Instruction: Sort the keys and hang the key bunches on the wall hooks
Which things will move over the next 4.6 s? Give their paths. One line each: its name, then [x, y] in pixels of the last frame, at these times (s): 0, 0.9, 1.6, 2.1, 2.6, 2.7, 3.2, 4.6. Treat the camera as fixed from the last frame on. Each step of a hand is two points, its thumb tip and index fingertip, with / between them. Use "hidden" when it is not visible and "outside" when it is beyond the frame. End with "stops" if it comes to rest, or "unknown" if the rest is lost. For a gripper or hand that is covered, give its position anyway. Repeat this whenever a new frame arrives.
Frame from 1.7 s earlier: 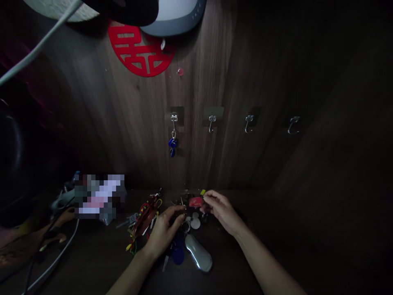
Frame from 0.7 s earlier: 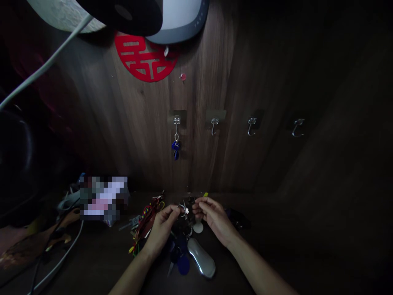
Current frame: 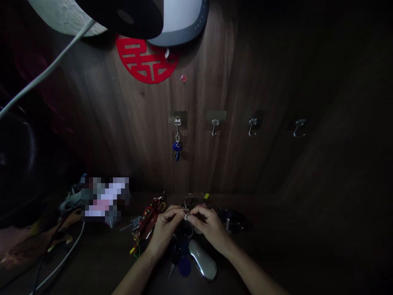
key bunch with small red-orange tag: [186, 216] [188, 219] [168, 184] [175, 152] [177, 152] [179, 151] [178, 155] [178, 155]
left hand: [184, 211]/[189, 214] [190, 219]/[191, 226] [172, 174]/[167, 184] [177, 137]/[172, 148] [177, 139]/[175, 148] [177, 143]/[176, 148] [177, 178]/[177, 181] [180, 210]/[182, 209]
right hand: [188, 216]/[189, 220] [194, 209]/[187, 210] [195, 209]/[191, 214] [195, 210]/[191, 216] [195, 211]/[191, 217] [195, 211]/[191, 217] [196, 211]/[191, 215] [221, 206]/[215, 205]

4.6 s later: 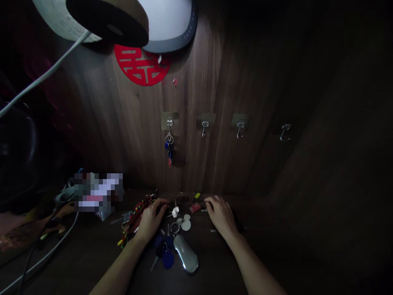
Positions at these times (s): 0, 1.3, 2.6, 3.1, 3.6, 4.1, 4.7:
key bunch with red fob: [194, 208] [181, 209] [182, 208] [179, 205] [157, 188] [157, 165] [164, 156]
left hand: [167, 206]/[170, 205] [176, 208]/[180, 212] [177, 210]/[178, 205] [174, 205]/[171, 208] [156, 181]/[157, 183] [164, 146]/[160, 142] [169, 141]/[167, 136]
right hand: [208, 204]/[204, 203] [186, 203]/[183, 207] [190, 202]/[189, 202] [189, 202]/[189, 203] [193, 198]/[192, 200] [194, 198]/[193, 202] [192, 199]/[192, 204]

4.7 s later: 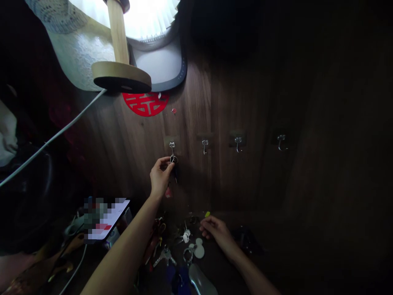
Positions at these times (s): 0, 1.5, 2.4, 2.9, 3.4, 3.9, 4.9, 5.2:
key bunch with round blue fobs: [178, 279] [178, 279] [168, 268] [169, 242] [176, 237] [171, 235] [180, 244] [177, 244]
left hand: [174, 163]/[171, 159] [176, 270]/[180, 263] [168, 259]/[169, 262] [165, 226]/[165, 235] [171, 226]/[172, 230] [171, 231]/[173, 228] [176, 239]/[179, 238] [172, 233]/[173, 238]
right hand: [202, 221]/[202, 226] [195, 232]/[196, 236] [190, 230]/[192, 236] [178, 233]/[175, 227] [183, 225]/[180, 225] [180, 237]/[173, 231] [180, 231]/[180, 237] [181, 229]/[181, 236]

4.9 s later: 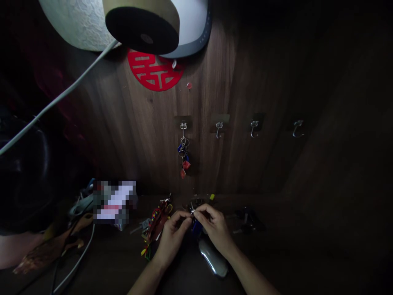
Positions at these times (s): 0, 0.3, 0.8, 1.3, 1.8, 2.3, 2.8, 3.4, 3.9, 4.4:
key bunch with round blue fobs: [194, 224] [191, 223] [179, 202] [180, 177] [183, 155] [184, 147] [184, 147] [183, 151] stops
left hand: [191, 219]/[193, 218] [187, 214]/[188, 218] [179, 194]/[182, 197] [180, 172]/[177, 168] [181, 146]/[183, 143] [185, 136]/[184, 133] [184, 135]/[186, 137] [180, 158]/[182, 154] [171, 188]/[176, 186] [177, 211]/[182, 209]
right hand: [195, 212]/[194, 218] [196, 210]/[195, 217] [200, 205]/[199, 212] [200, 205]/[199, 212] [199, 206]/[198, 214] [197, 208]/[197, 216] [197, 210]/[196, 218] [199, 210]/[197, 216] [198, 209]/[198, 217] [203, 205]/[203, 210]

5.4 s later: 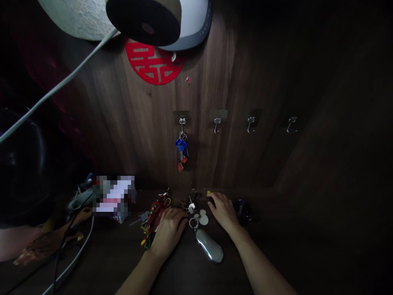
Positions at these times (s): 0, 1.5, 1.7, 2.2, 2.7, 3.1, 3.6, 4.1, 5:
small key bunch with yellow tag: [209, 193] hidden hidden hidden [214, 185] [223, 143] [218, 139] stops
left hand: [186, 219]/[191, 219] [186, 210]/[188, 210] [188, 210]/[190, 212] [185, 211]/[188, 205] [181, 209]/[183, 204] [181, 208]/[182, 203] [181, 208]/[183, 204] [181, 208]/[183, 205] [181, 210]/[184, 208]
right hand: [211, 203]/[207, 197] [192, 207]/[189, 206] [192, 207]/[189, 207] [197, 203]/[196, 208] [215, 175]/[214, 179] [224, 134]/[224, 138] [219, 130]/[218, 134] [219, 140]/[217, 139] [207, 188]/[204, 186]

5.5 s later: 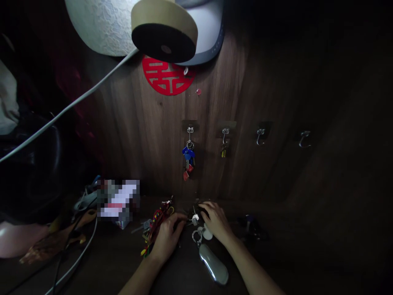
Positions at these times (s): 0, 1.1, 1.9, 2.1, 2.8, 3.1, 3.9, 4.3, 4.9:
left hand: [185, 221]/[188, 221] [188, 223]/[191, 215] [185, 217]/[187, 218] [184, 215]/[186, 219] [192, 226]/[191, 217] [192, 226]/[193, 219] [191, 221]/[193, 231] [195, 230]/[195, 216] [187, 220]/[189, 219]
right hand: [203, 212]/[197, 206] [194, 214]/[188, 212] [193, 216]/[189, 211] [194, 214]/[192, 214] [193, 212]/[191, 213] [193, 212]/[191, 213] [192, 214]/[192, 220] [196, 209]/[196, 214] [198, 212]/[197, 214]

